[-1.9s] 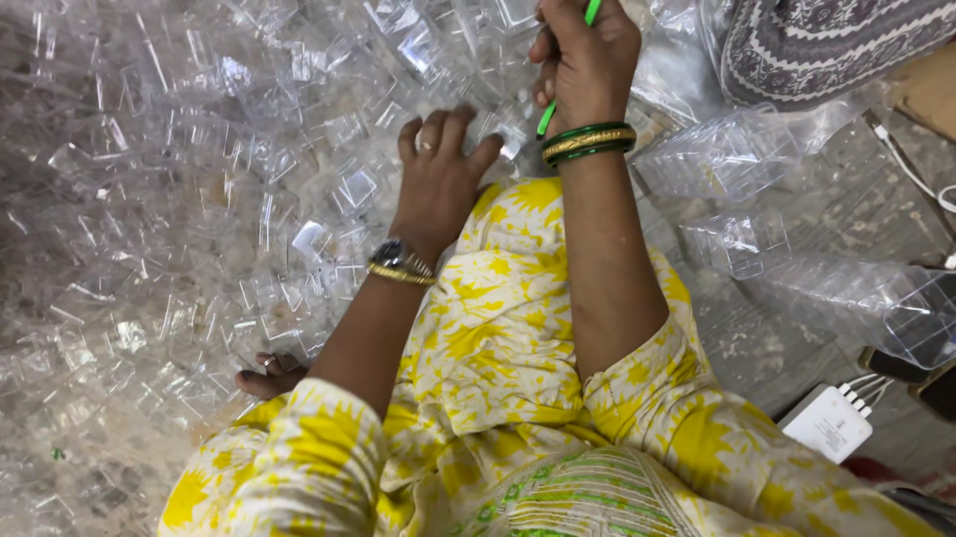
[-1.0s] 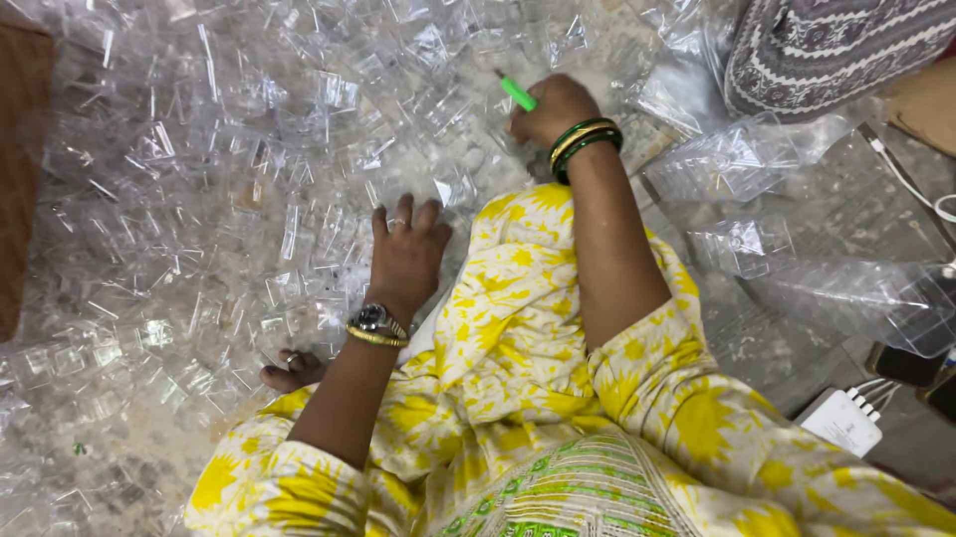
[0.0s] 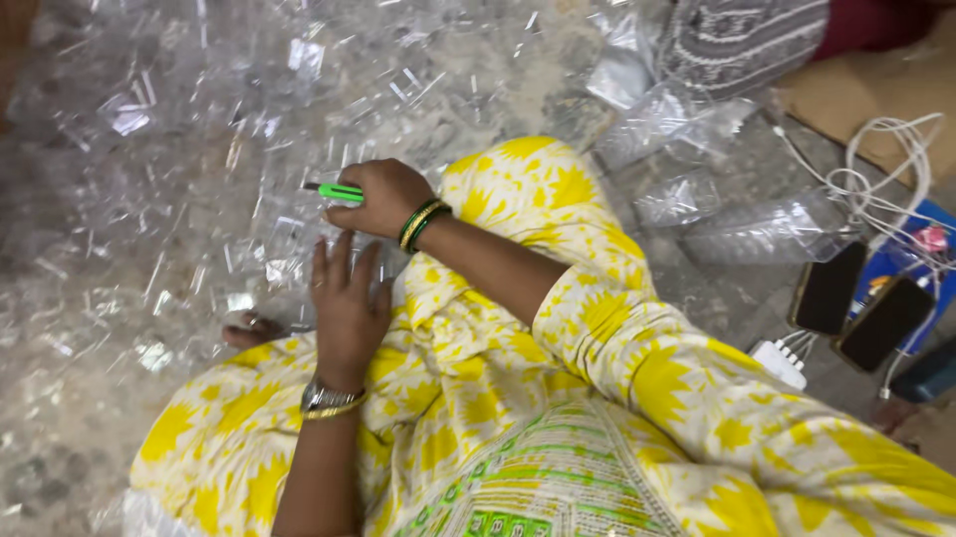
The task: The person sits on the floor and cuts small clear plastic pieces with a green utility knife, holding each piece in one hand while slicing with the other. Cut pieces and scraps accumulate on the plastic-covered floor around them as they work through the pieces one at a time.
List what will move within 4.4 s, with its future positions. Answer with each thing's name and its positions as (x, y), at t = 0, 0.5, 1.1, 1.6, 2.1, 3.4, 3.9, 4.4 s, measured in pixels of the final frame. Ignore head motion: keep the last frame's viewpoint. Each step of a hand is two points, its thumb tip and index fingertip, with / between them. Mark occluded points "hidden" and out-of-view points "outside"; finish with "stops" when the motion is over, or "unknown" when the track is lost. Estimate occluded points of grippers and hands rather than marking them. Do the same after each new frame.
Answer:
green utility knife: (342, 192) (361, 167) (320, 224) (332, 230) (372, 173) (353, 200) (348, 282) (310, 276)
small clear plastic box: hidden hidden hidden hidden hidden hidden (312, 308) (272, 319)
left hand: (383, 284)/(366, 242) (289, 331)/(262, 308) (281, 297)/(276, 292) (279, 303)/(263, 273) unknown
right hand: (331, 214)/(350, 192) (350, 181)/(357, 165) (320, 230)/(301, 217) (300, 253)/(303, 251) (350, 196)/(350, 174) (348, 228)/(347, 180) (304, 246)/(319, 280) (306, 281)/(324, 275)

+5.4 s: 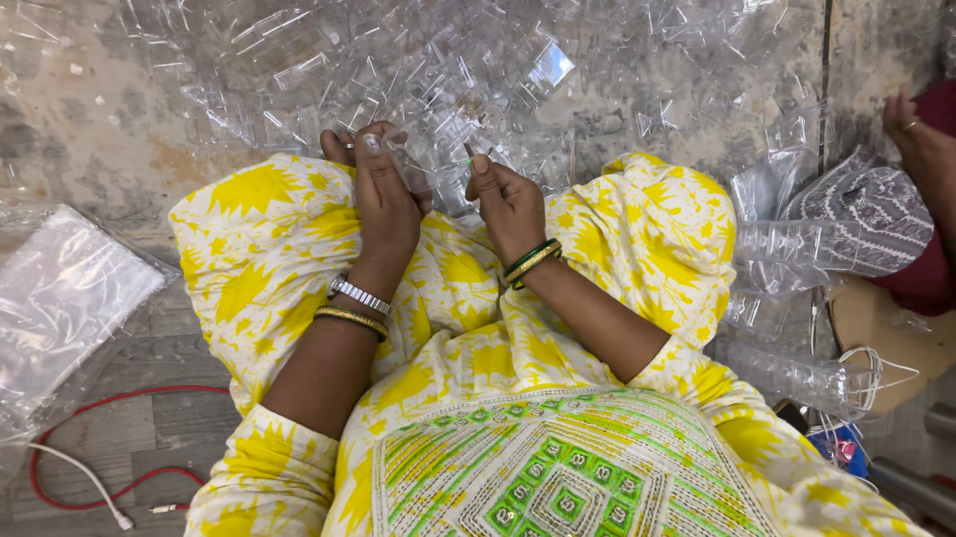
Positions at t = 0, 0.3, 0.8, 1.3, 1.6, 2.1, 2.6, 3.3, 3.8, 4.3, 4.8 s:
green utility knife: (476, 167) (473, 193) (510, 160) (501, 176) (466, 183) (496, 188) (542, 159) (492, 159) (502, 188) (705, 95) (628, 96)
small clear plastic box: (406, 164) (411, 159) (455, 178) (396, 175) (396, 180) (425, 177) (467, 177) (433, 180) (445, 174) (510, 153) (564, 135)
left hand: (370, 141)/(389, 131) (379, 139)/(395, 131) (429, 159)/(435, 178) (368, 139)/(368, 152) (371, 144)/(369, 146) (400, 144)/(410, 153) (405, 143)/(444, 153) (401, 148)/(436, 138) (438, 176)/(432, 133) (393, 139)/(418, 136) (413, 147)/(426, 143)
right hand: (478, 162)/(472, 200) (483, 176)/(467, 213) (481, 162)/(490, 165) (479, 173)/(474, 195) (471, 191)/(467, 211) (464, 193)/(464, 182) (499, 167)/(497, 170) (497, 162)/(494, 189) (467, 200)/(494, 177) (690, 83)/(706, 86) (616, 113)/(627, 100)

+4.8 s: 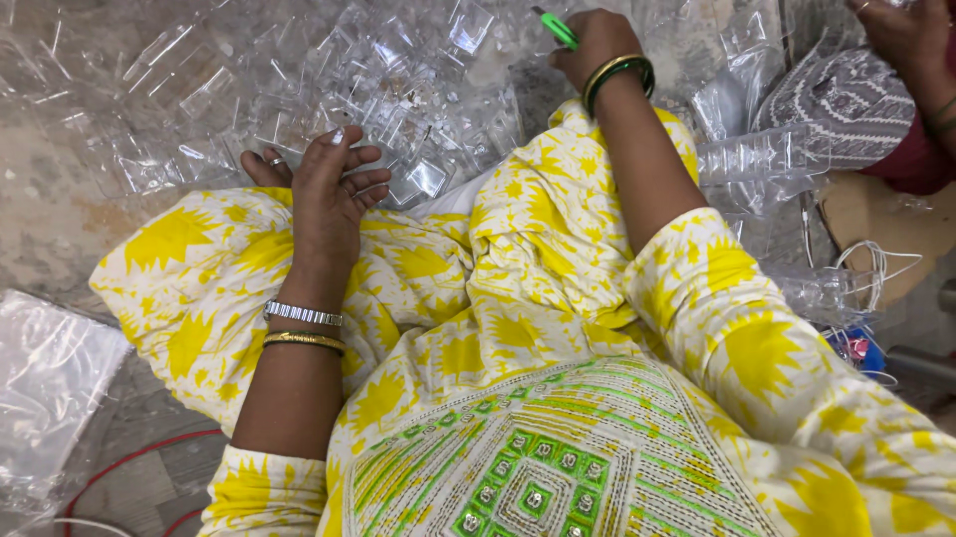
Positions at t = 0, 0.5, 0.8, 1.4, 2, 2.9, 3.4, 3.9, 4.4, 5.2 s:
green utility knife: (559, 30) (470, 113) (481, 71) (417, 140) (443, 155) (462, 133) (435, 137) (419, 188) (457, 138) (458, 153)
small clear plastic box: (494, 91) (543, 62) stops
small clear plastic box: hidden hidden (470, 115) (357, 176) (341, 165) (379, 179) (364, 170) (347, 162) (387, 177) (389, 169)
left hand: (337, 142)/(354, 134) (344, 145)/(359, 138) (348, 143)/(363, 136) (306, 140)/(345, 156) (301, 140)/(325, 152) (324, 131)/(408, 145) (284, 147)/(371, 120) (294, 135)/(343, 124) (336, 149)/(382, 133) (349, 143)/(372, 143)
right hand: (551, 52)/(560, 34) (483, 129)/(484, 115) (481, 89)/(484, 83) (417, 134)/(435, 149) (411, 162)/(415, 156) (418, 158)/(414, 155) (442, 123)/(435, 153) (415, 182)/(413, 195) (419, 157)/(418, 149) (411, 185)/(422, 170)

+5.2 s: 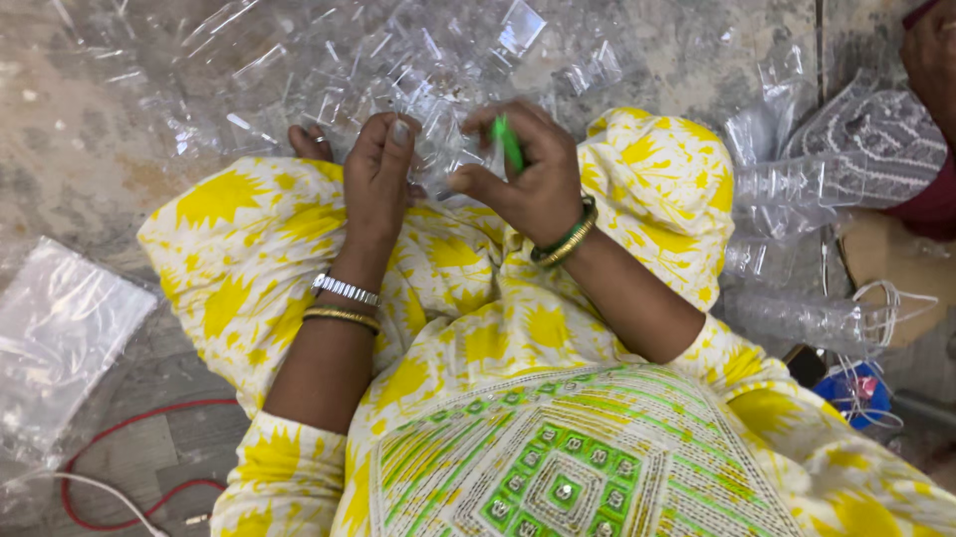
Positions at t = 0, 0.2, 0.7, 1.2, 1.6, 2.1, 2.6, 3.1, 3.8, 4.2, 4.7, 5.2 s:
green utility knife: (509, 146) (488, 149) (616, 40) (464, 162) (528, 95) (506, 135) (475, 141) (447, 177) (485, 175) (517, 125) (538, 141) (631, 55)
small clear plastic box: hidden hidden hidden hidden (490, 148) (402, 166) (411, 166) (377, 165) (373, 163) (425, 149) (450, 160) (585, 48)
left hand: (400, 126)/(418, 131) (392, 125)/(407, 113) (358, 114)/(379, 104) (367, 115)/(374, 110) (395, 124)/(401, 114) (368, 126)/(384, 142) (374, 132)/(387, 164) (339, 139)/(338, 137) (348, 138)/(361, 167) (367, 124)/(392, 142) (407, 143)/(415, 156) (409, 132)/(414, 142)
right hand: (459, 173)/(470, 160) (476, 148)/(472, 125) (613, 57)/(623, 41) (479, 177)/(479, 159) (504, 117)/(505, 114) (476, 140)/(467, 138) (476, 137)/(484, 148) (454, 171)/(465, 195) (483, 142)/(471, 188) (463, 143)/(465, 124) (488, 154)/(490, 146) (596, 59)/(600, 44)

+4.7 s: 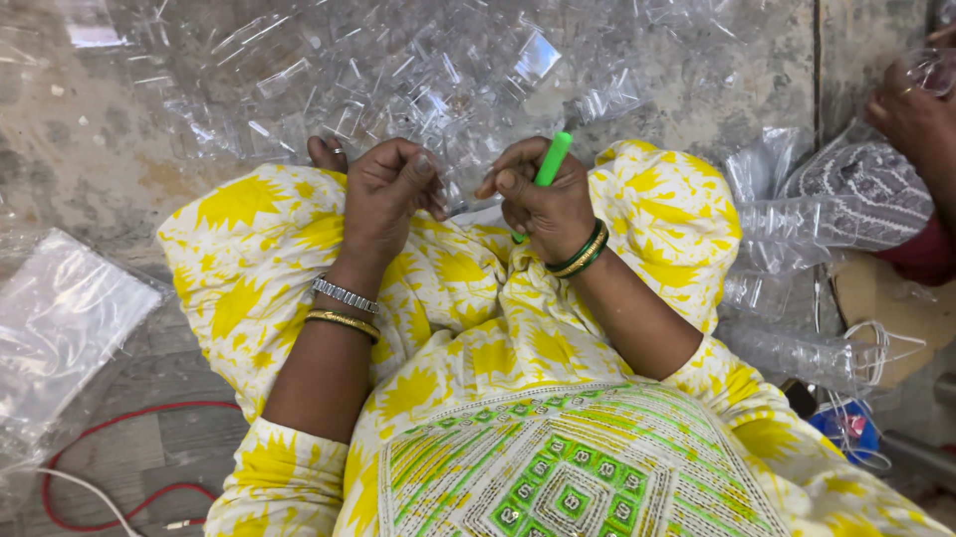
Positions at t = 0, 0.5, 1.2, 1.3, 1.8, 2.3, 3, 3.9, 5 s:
green utility knife: (551, 163) (644, 88) (470, 143) (466, 148) (527, 114) (535, 149) (458, 174) (500, 141) (495, 169)
small clear plastic box: (463, 176) (599, 79) hidden hidden hidden hidden hidden hidden hidden
small clear plastic box: hidden hidden hidden hidden (483, 129) (451, 166) (427, 174) (435, 199) (401, 170)
left hand: (422, 157)/(429, 170) (423, 147)/(427, 157) (380, 133)/(398, 143) (387, 133)/(399, 140) (398, 133)/(400, 132) (406, 140)/(419, 132) (393, 136)/(414, 136) (417, 155)/(422, 179) (362, 137)/(365, 140)
right hand: (502, 172)/(503, 165) (609, 89)/(614, 76) (465, 159)/(480, 124) (452, 164)/(477, 117) (487, 137)/(492, 87) (495, 159)/(486, 124) (467, 165)/(488, 185) (501, 132)/(508, 150) (448, 186)/(461, 178)

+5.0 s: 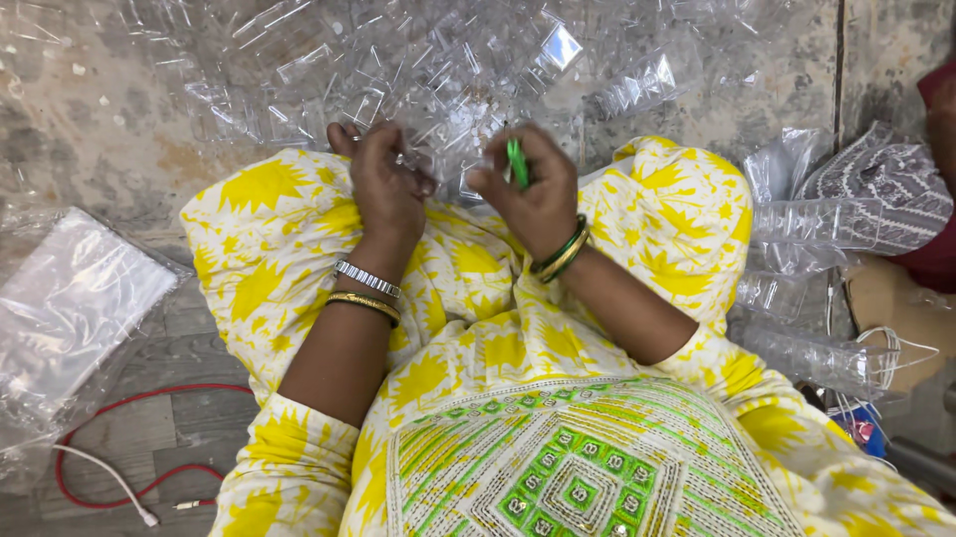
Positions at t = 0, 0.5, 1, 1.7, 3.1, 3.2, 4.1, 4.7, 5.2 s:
green utility knife: (517, 163) (548, 136) (710, 86) (465, 183) (515, 152) (515, 152) (482, 171) (452, 185) (458, 182)
small clear plastic box: (420, 161) (462, 152) hidden hidden hidden hidden hidden hidden hidden
small clear plastic box: hidden hidden (477, 181) (459, 194) (455, 180) (451, 181) (426, 154) stops
left hand: (382, 127)/(385, 130) (418, 128)/(427, 136) (422, 134)/(422, 122) (397, 138)/(364, 121) (405, 116)/(430, 149) (407, 114)/(432, 147) (385, 111)/(430, 123) (394, 115)/(432, 127) (390, 112)/(450, 134)
right hand: (470, 179)/(483, 171) (503, 144)/(499, 130) (679, 76)/(691, 60) (472, 202)/(476, 166) (479, 163)/(463, 158) (479, 162)/(464, 161) (482, 182)/(475, 160) (464, 197)/(449, 169) (471, 194)/(457, 173)

